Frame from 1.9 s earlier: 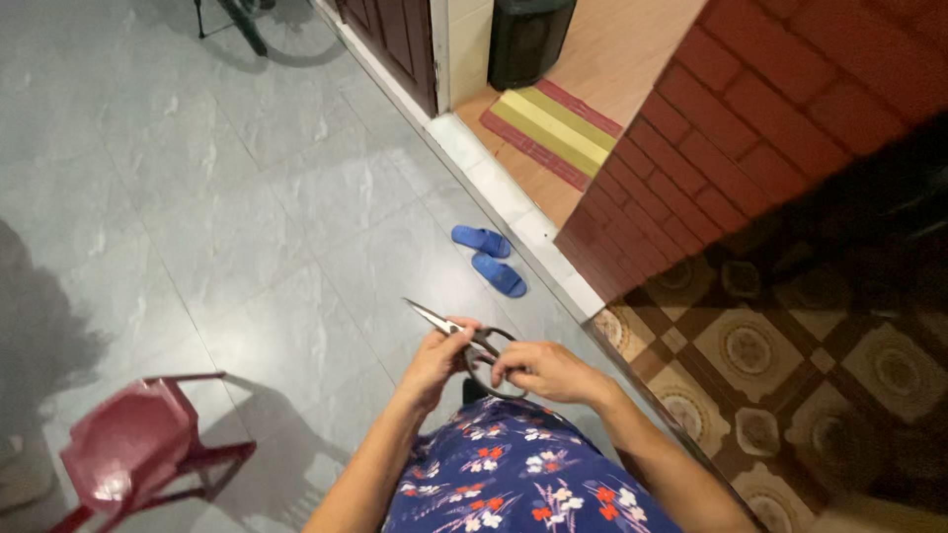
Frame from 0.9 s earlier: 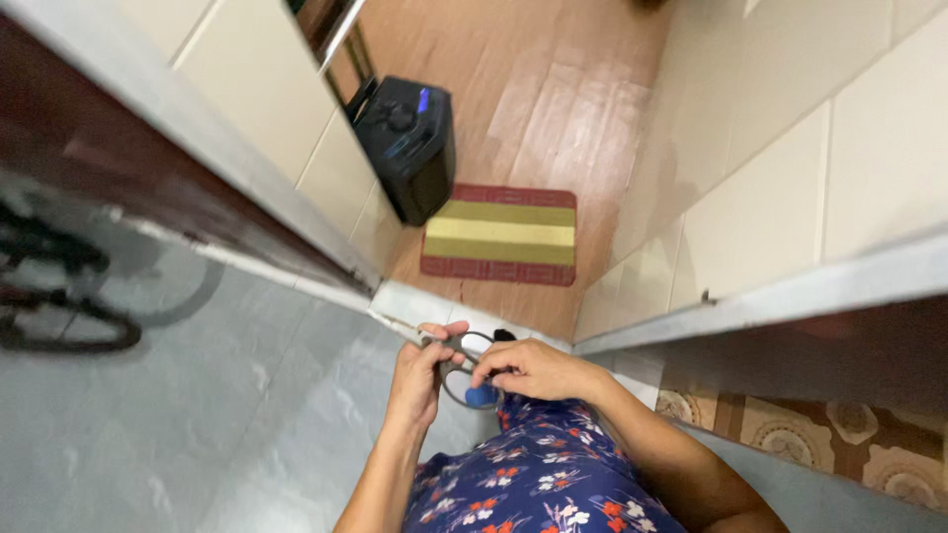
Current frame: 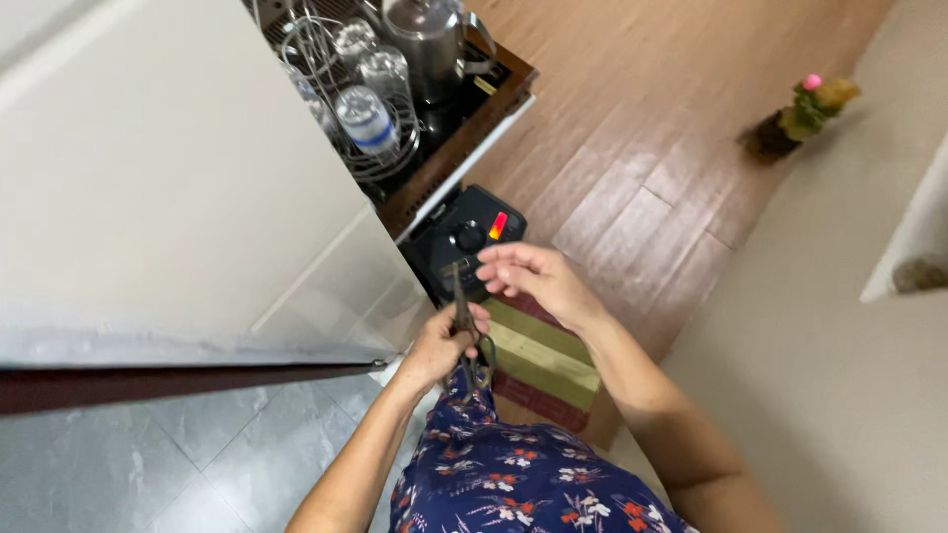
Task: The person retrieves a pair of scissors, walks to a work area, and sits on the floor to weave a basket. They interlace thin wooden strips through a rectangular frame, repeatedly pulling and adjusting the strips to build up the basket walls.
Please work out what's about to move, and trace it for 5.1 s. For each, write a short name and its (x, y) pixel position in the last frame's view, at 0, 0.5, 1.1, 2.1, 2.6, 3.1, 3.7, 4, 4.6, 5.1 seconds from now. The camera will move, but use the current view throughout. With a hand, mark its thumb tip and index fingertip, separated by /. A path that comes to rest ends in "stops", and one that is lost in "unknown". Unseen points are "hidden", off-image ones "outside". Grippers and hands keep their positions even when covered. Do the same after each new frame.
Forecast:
large black-handled scissors: (467, 326) (456, 256) (479, 232) (644, 36) outside outside outside outside outside outside
left hand: (474, 333)/(484, 316) (465, 248)/(477, 237) (474, 210)/(472, 226) (648, 24)/(648, 22) outside outside outside outside outside outside
right hand: (503, 271)/(485, 258) (283, 99)/(237, 43) (248, 73)/(195, 21) (692, 57)/(693, 23) outside outside outside outside outside outside

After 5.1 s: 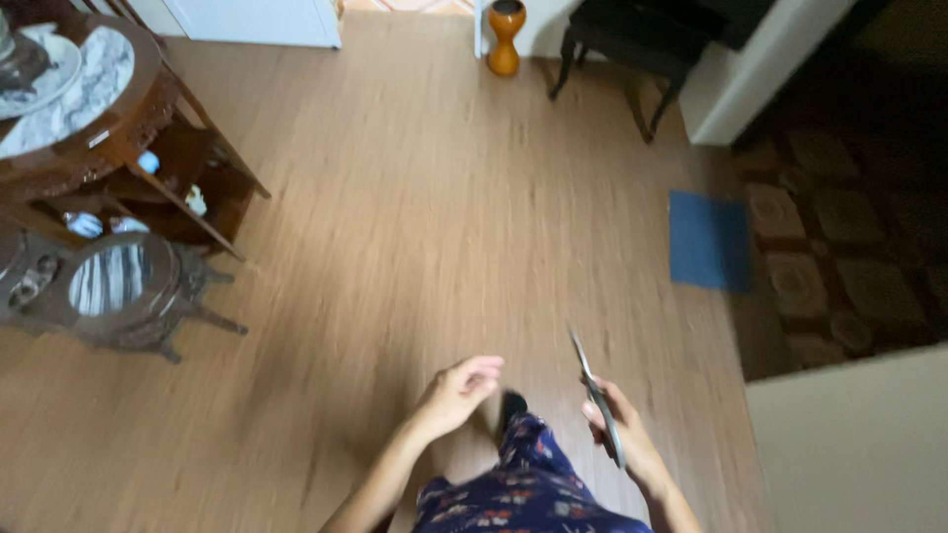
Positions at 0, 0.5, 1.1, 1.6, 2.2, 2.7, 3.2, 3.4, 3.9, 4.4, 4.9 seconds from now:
large black-handled scissors: (597, 397) (516, 152) (447, 4) outside outside outside outside outside outside outside outside
left hand: (489, 382)/(494, 363) (409, 196)/(407, 187) (379, 14)/(382, 12) outside outside outside outside outside outside outside outside
right hand: (584, 407)/(583, 383) (504, 156)/(504, 150) (439, 7)/(439, 3) outside outside outside outside outside outside outside outside

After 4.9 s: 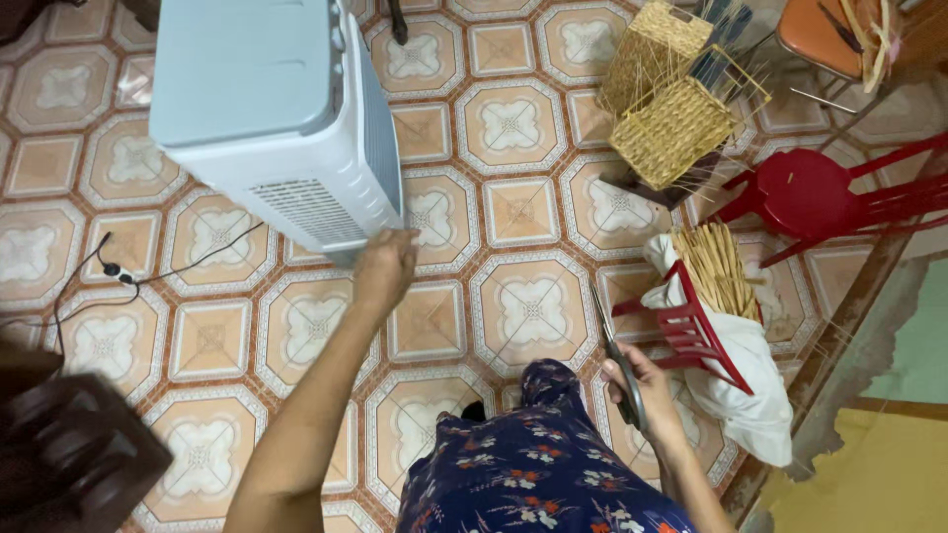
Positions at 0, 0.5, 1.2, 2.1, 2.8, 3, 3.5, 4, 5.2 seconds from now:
large black-handled scissors: (619, 363) (610, 173) (607, 80) (701, 88) (747, 26) (759, 15) (707, 23) (694, 114) hidden
red plastic chair: (812, 192) (812, 192) (812, 192) (812, 192) (812, 192) (812, 192) (812, 192) (812, 192) (767, 195)
left hand: (412, 248)/(417, 231) (351, 58)/(352, 49) (343, 48)/(340, 39) (433, 50)/(433, 21) (761, 19)/(755, 42) outside/(778, 17) (724, 22)/(721, 30) (737, 113)/(726, 119) (738, 104)/(724, 112)
right hand: (606, 363)/(606, 349) (599, 175)/(600, 165) (595, 76)/(599, 79) (693, 80)/(691, 89) (752, 28)/(752, 17) (775, 25)/(779, 14) (823, 82)/(819, 93) (887, 65)/(874, 81) (822, 60)/(827, 70)

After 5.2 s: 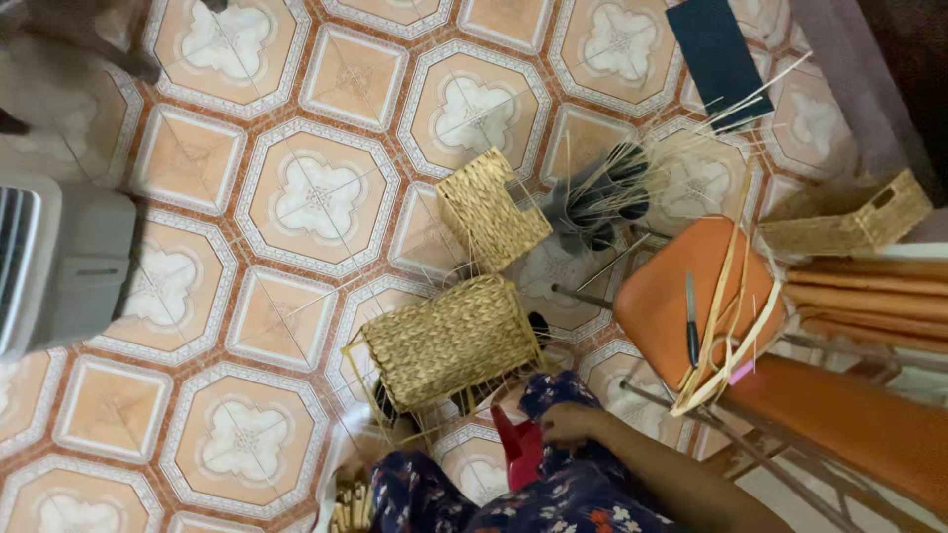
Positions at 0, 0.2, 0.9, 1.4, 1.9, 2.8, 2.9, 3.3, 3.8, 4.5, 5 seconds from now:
large black-handled scissors: hidden hidden (432, 400) (441, 396) (433, 399) (514, 432) (523, 421) (671, 323) (687, 312) (687, 337) (687, 337)
partly woven basket with yellow frame: (447, 343) (447, 343) (447, 343) (447, 343) (447, 343) (447, 343) (447, 343) (452, 345) (454, 349) (446, 392) (485, 408)
red plastic chair: (521, 447) (527, 447) (536, 464) (514, 442) (495, 418) hidden hidden hidden hidden hidden hidden
left hand: (393, 459)/(390, 445) (412, 426)/(409, 417) (445, 386)/(448, 382) (449, 385)/(455, 371) (433, 384)/(433, 369) (520, 426)/(506, 406) (524, 427)/(514, 409) (465, 432)/(452, 419) (452, 424)/(446, 419) (432, 451)/(426, 455) (457, 445)/(450, 444)
right hand: (539, 442)/(549, 446) (511, 457)/(508, 450) (508, 426)/(487, 404) (500, 409)/(485, 396) (508, 410)/(500, 402) (516, 445)/(508, 421) (526, 427)/(522, 408) (666, 314)/(668, 307) (676, 306)/(688, 290) (565, 388)/(557, 365) (591, 390)/(585, 371)

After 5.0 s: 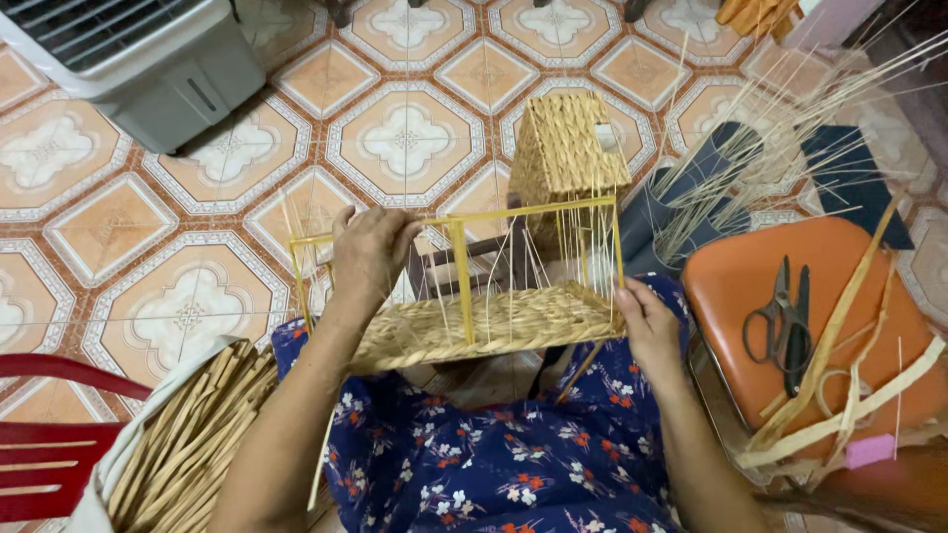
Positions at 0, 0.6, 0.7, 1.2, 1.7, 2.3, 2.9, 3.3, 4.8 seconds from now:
partly woven basket with yellow frame: (467, 303) (487, 288) (488, 285) (480, 283) (468, 288) (527, 293) (518, 300) (508, 301) (507, 298)
long dried reed strip: (581, 370) (581, 370) (581, 370) (581, 370) (581, 370) (581, 370) (581, 370) (581, 370) (273, 487)
left hand: (419, 228)/(411, 225) (188, 282)/(189, 259) (74, 357)/(85, 329) (383, 354)/(379, 342) (577, 330)/(583, 289) (487, 314)/(477, 282) (423, 380)/(419, 357) (346, 385)/(340, 370) (424, 358)/(414, 352)
right hand: (623, 292)/(620, 278) (619, 276)/(611, 273) (622, 276)/(612, 273) (628, 310)/(621, 286) (605, 326)/(609, 290) (666, 287)/(621, 266) (604, 276)/(581, 266) (628, 275)/(630, 246) (440, 357)/(437, 332)

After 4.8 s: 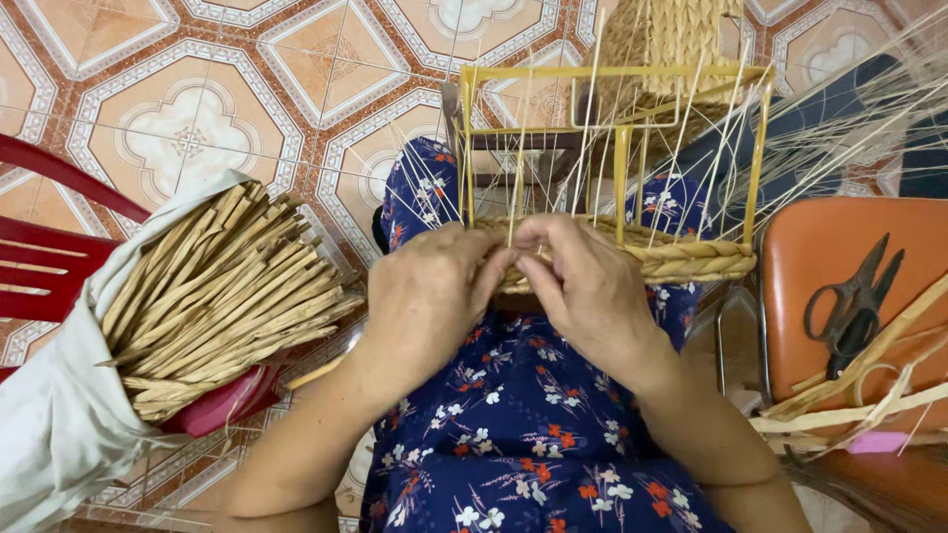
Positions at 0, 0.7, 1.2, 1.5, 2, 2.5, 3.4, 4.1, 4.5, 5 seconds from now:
partly woven basket with yellow frame: (610, 207) (610, 210) (613, 199) (616, 198) (613, 210) (611, 200) (600, 247) (602, 237) stops
short dried reed strip: hidden (573, 243) (562, 346) (532, 357) (526, 292) (536, 299) (488, 300) (470, 300) stops
long dried reed strip: (318, 372) (341, 358) (370, 373) (370, 373) (548, 417) (581, 395) (562, 425) (544, 425) (549, 432) (554, 426)
loose dried reed strip: hidden hidden hidden hidden hidden hidden hidden hidden (250, 218) (238, 169)
left hand: (508, 257)/(495, 247) (522, 267)/(505, 263) (564, 253)/(553, 238) (546, 311)/(542, 295) (460, 243)/(456, 235) (550, 323)/(511, 274) (438, 300)/(453, 290) (251, 250)/(240, 246) (274, 233)/(262, 231) (234, 176)/(219, 174)
right hand: (520, 260)/(527, 230) (592, 285)/(584, 247) (611, 255)/(610, 234) (556, 261)/(548, 220) (602, 324)/(588, 333) (611, 259)/(609, 233) (586, 329)/(580, 301) (594, 309)/(580, 288) (595, 316)/(582, 293) (607, 315)/(597, 287)

